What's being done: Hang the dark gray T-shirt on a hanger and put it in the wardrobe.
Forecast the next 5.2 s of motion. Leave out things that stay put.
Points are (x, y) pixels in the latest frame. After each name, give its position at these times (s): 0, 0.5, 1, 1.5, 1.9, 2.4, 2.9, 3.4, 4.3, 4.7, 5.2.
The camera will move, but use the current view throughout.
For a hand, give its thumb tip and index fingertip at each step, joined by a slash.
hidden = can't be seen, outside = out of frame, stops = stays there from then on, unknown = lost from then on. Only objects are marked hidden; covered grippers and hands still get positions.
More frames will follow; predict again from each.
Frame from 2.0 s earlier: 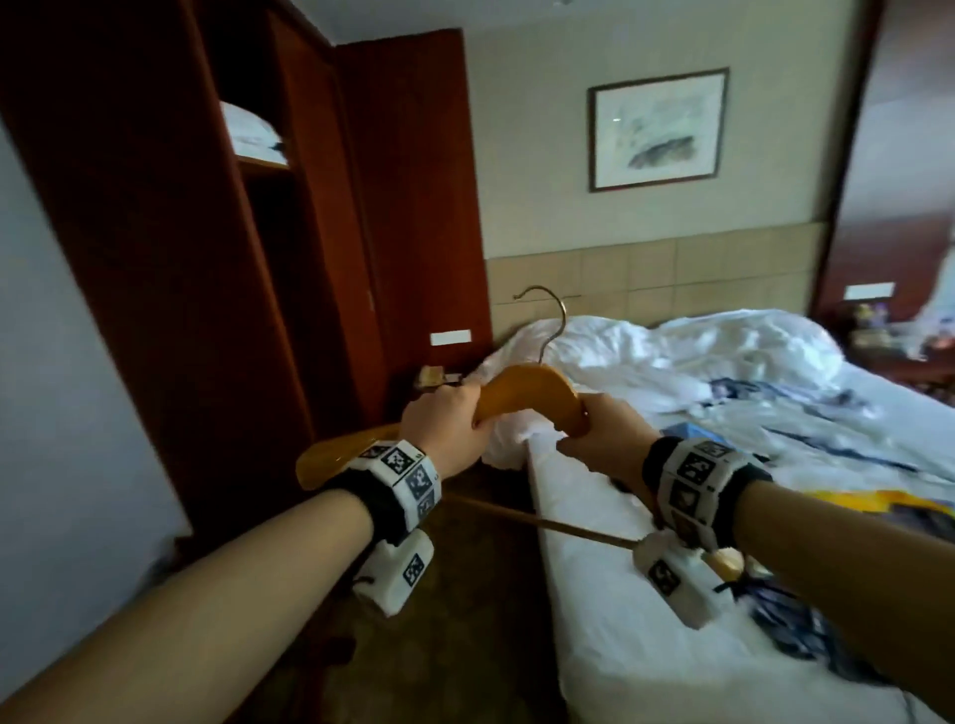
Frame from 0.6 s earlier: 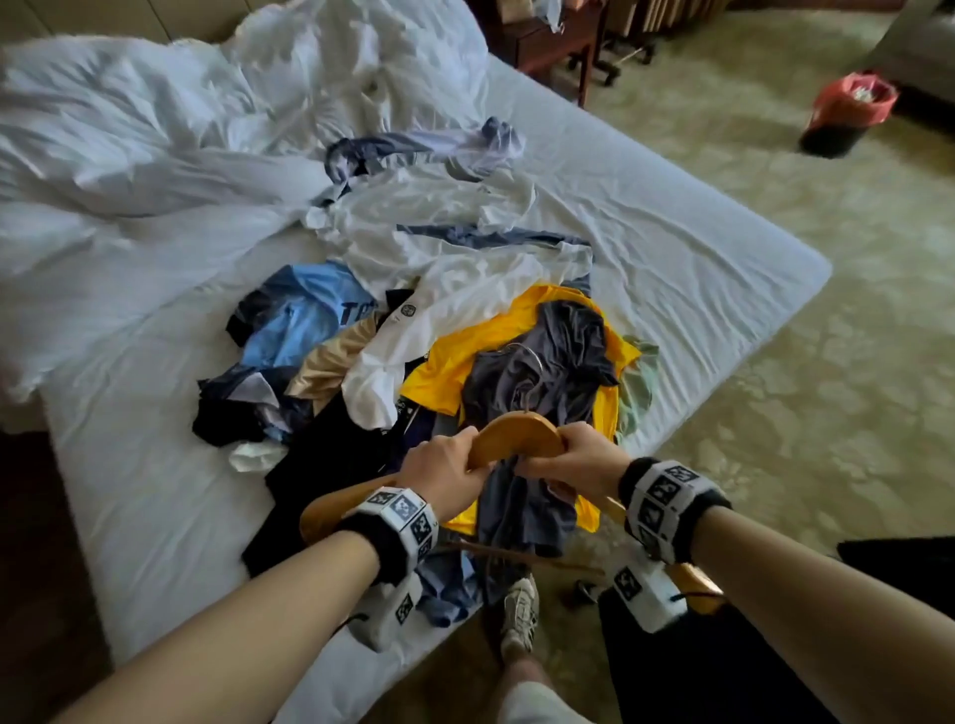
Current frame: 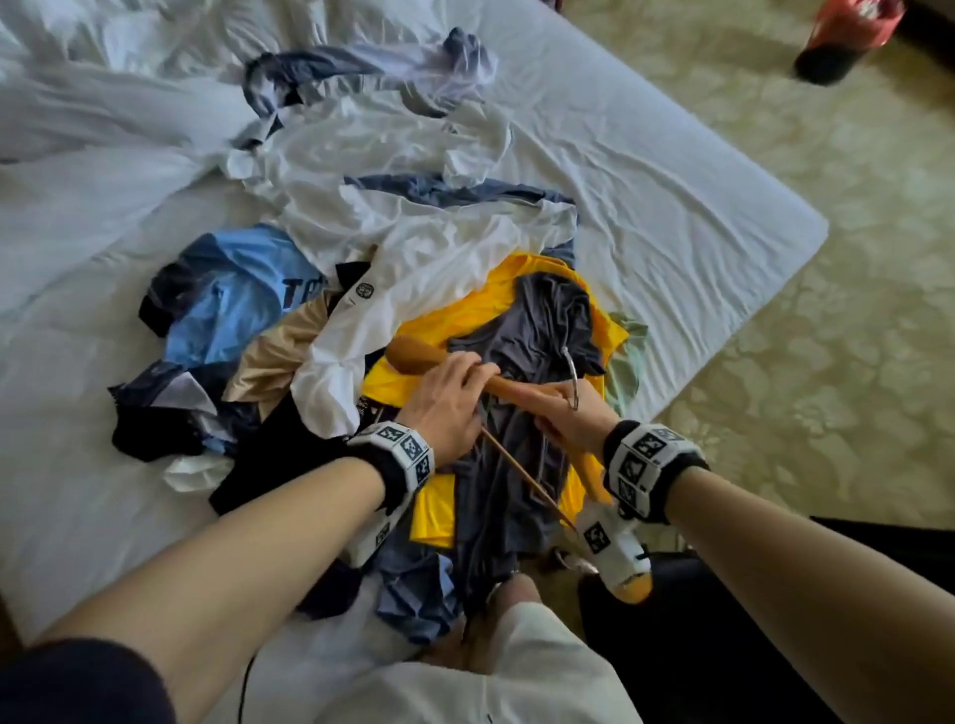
wooden hanger with wide shoulders: (530, 397) (564, 317) (565, 332) (524, 329) (413, 341) (201, 373) (229, 158) (293, 83) outside (200, 221) (269, 223)
dark gray T-shirt: (515, 425) (509, 389) (518, 382) (510, 407) (421, 503) outside outside (32, 446) outside outside (62, 439)
left hand: (476, 417)/(490, 371) (465, 358)/(468, 336) (481, 356)/(485, 343) (478, 369)/(487, 357) (378, 365)/(398, 368) outside outside outside outside outside outside
right hand: (502, 379)/(509, 408) (542, 310)/(550, 322) (548, 336)/(552, 334) (504, 348)/(513, 327) (397, 389)/(384, 344) (177, 463)/(183, 375) (264, 211)/(237, 151) (273, 163)/(294, 147) outside (217, 281)/(64, 163) (300, 268)/(192, 213)

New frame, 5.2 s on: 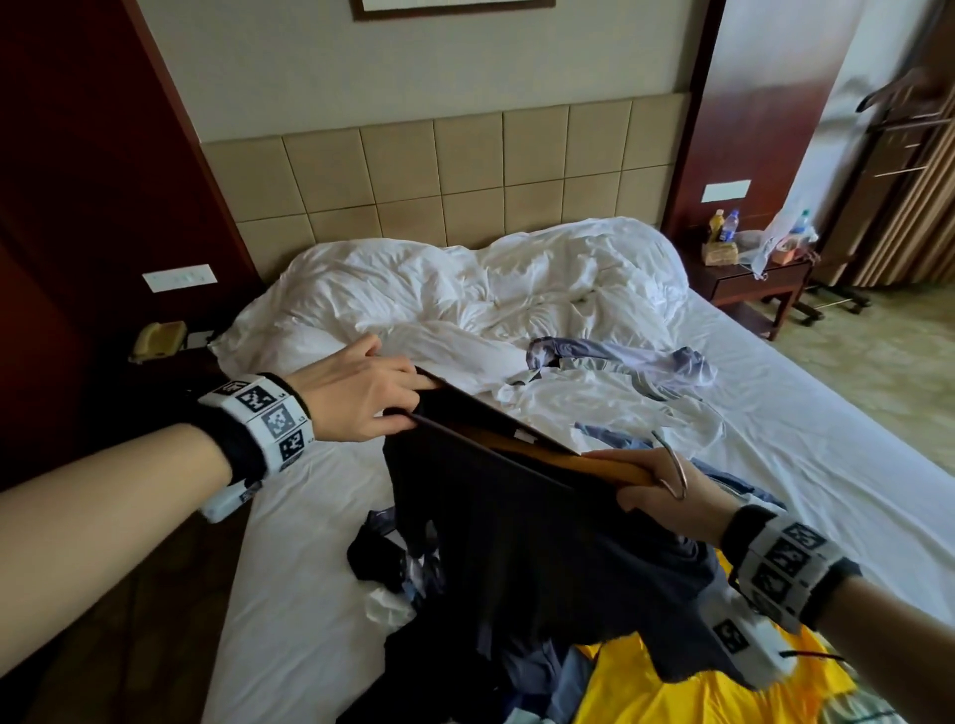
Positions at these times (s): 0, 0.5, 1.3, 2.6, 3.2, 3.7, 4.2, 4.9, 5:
wooden hanger with wide shoulders: (615, 472) (613, 374) (538, 251) (483, 256) (536, 267) (570, 252) (599, 250) (616, 250) (624, 248)
dark gray T-shirt: (522, 545) (554, 536) (521, 450) (476, 466) (514, 472) (541, 492) (552, 485) (562, 474) (564, 472)
left hand: (416, 416)/(395, 423) (499, 416)/(490, 382) (484, 287)/(457, 316) (447, 286)/(422, 303) (492, 305)/(459, 331) (370, 429)/(374, 354) (336, 455)/(309, 451) (350, 484)/(328, 467) (330, 499)/(312, 489)
right hand: (620, 500)/(580, 455) (604, 408)/(588, 382) (652, 383)/(656, 356) (712, 451)/(715, 441) (537, 308)/(545, 284) (571, 297)/(564, 283) (604, 297)/(604, 291) (618, 299)/(621, 289) (626, 297)/(625, 287)

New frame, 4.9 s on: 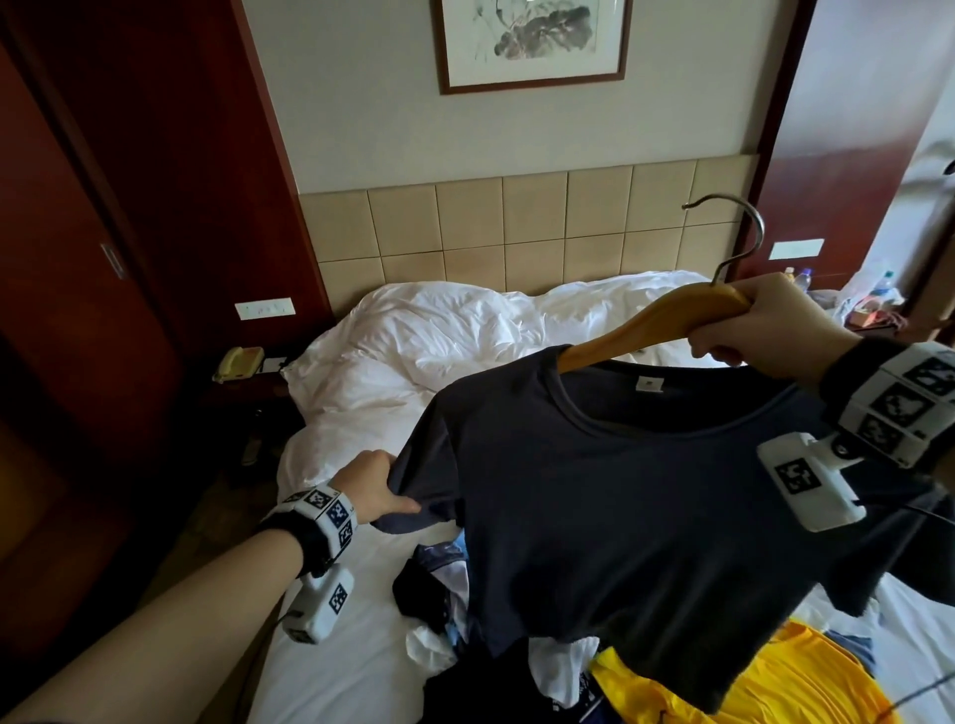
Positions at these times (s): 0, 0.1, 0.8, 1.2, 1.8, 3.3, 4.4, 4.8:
wooden hanger with wide shoulders: (698, 306) (707, 305) (619, 313) (558, 300) (413, 287) hidden hidden hidden
dark gray T-shirt: (634, 522) (636, 520) (597, 541) (534, 525) (497, 531) hidden hidden hidden
left hand: (419, 511)/(400, 492) (398, 524)/(384, 511) (544, 385)/(530, 349) (492, 345)/(448, 376) (373, 347)/(364, 357) unknown
right hand: (699, 353)/(702, 344) (707, 351)/(707, 341) (625, 353)/(631, 352) (579, 350)/(585, 337) (581, 403)/(597, 403) unknown

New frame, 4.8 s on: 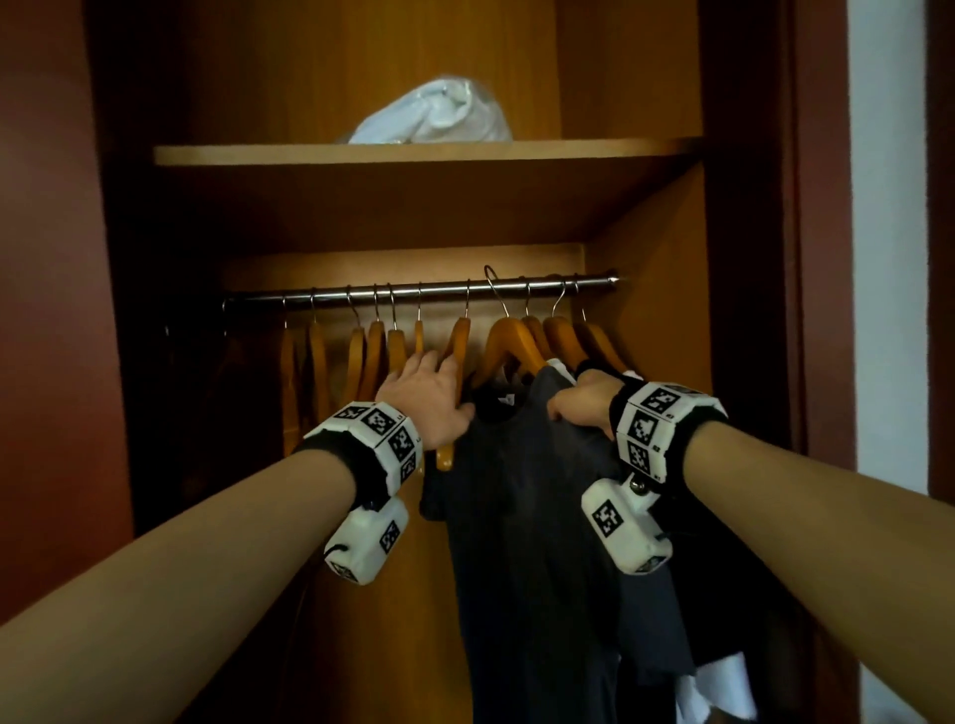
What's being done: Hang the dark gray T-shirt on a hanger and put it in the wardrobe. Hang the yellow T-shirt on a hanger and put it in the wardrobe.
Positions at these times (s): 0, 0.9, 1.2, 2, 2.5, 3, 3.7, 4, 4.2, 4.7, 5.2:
slim wooden hanger: (460, 340) (460, 340) (469, 342) (552, 373) hidden hidden hidden hidden hidden hidden hidden
left hand: (476, 402)/(455, 346) (493, 425)/(485, 397) (478, 425)/(471, 393) (536, 429)/(496, 365) outside unknown
right hand: (550, 398)/(568, 368) (493, 403)/(504, 405) (492, 415)/(502, 417) (633, 523)/(663, 534) unknown

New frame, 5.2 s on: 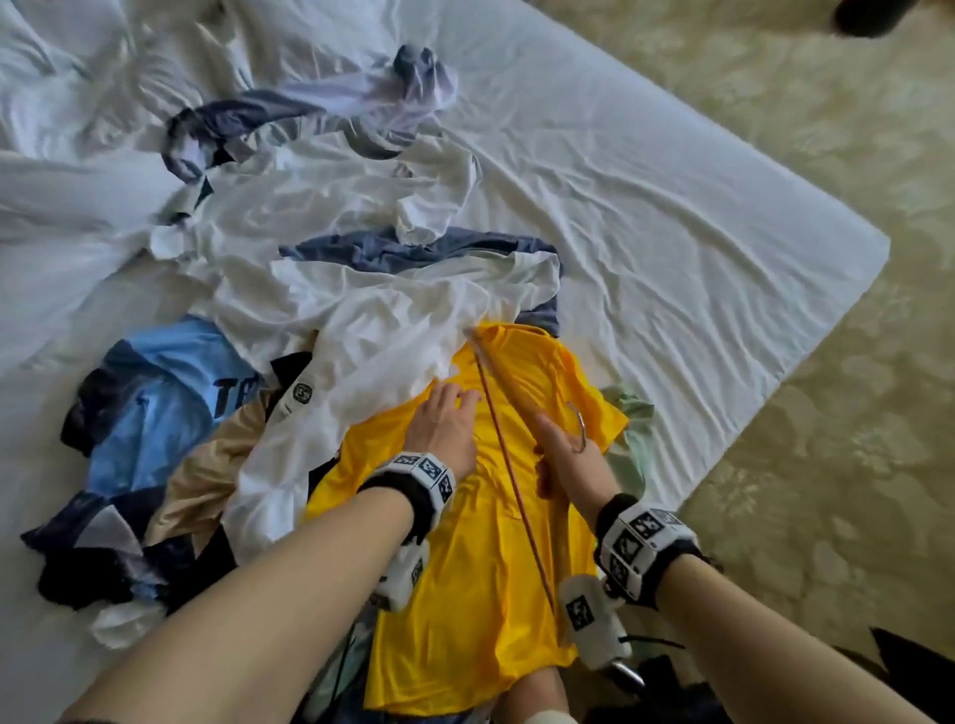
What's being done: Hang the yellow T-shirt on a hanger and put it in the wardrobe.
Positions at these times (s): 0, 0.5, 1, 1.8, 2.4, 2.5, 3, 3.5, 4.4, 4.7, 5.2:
slim wooden hanger: (540, 427) (530, 376) (530, 379) (336, 447) hidden hidden hidden outside hidden hidden outside
yellow T-shirt: (470, 508) (470, 508) (483, 485) (367, 675) hidden hidden hidden hidden hidden hidden outside
left hand: (463, 435)/(478, 391) (472, 389)/(477, 358) (484, 380)/(472, 379) (318, 496)/(337, 481) unknown
right hand: (533, 409)/(533, 456) (529, 375)/(534, 378) (520, 372)/(519, 380) (335, 511)/(325, 476) unknown

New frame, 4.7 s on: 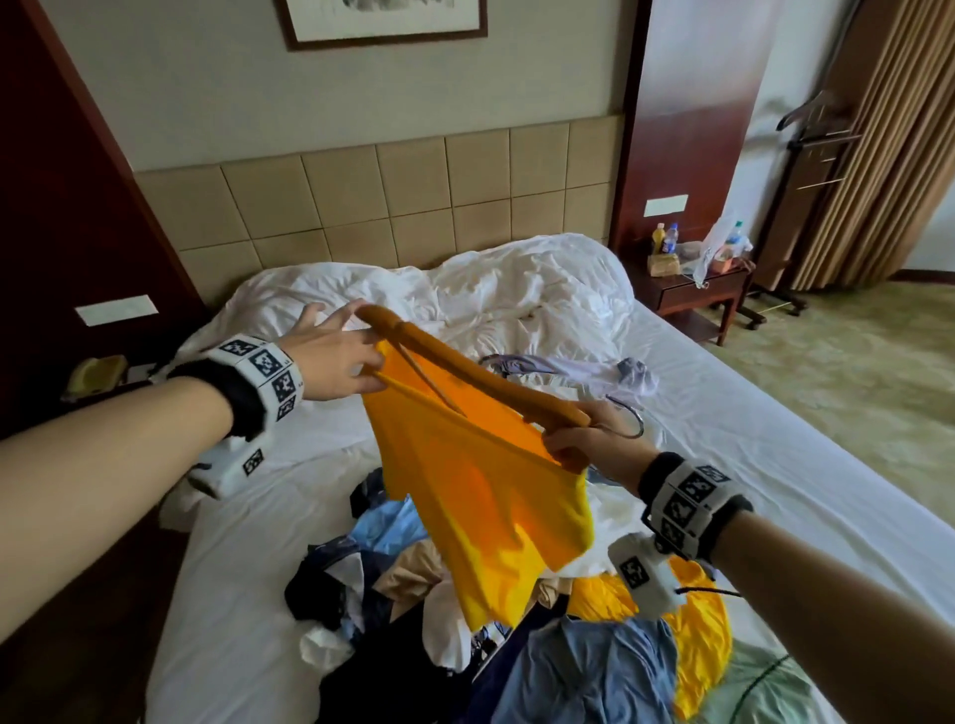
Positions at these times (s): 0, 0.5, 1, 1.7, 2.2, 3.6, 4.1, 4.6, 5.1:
slim wooden hanger: (558, 415) (559, 420) (529, 351) (471, 287) (448, 279) (492, 259) (491, 264) (374, 298) outside
yellow T-shirt: (477, 478) (487, 489) (509, 495) (483, 487) (462, 476) (491, 474) (485, 473) (420, 497) (137, 671)
left hand: (385, 385)/(372, 390) (396, 397)/(381, 398) (439, 414)/(435, 395) (435, 324)/(413, 339) (414, 322)/(395, 337) (323, 446)/(307, 420) (275, 527)/(248, 518) (350, 375)/(316, 381) outside
right hand: (546, 441)/(535, 428) (567, 450)/(580, 443) (540, 368)/(543, 370) (552, 374)/(546, 365) (580, 387)/(579, 372) (501, 295)/(507, 291) (499, 296)/(508, 297) (391, 337)/(400, 330) (136, 469)/(163, 451)

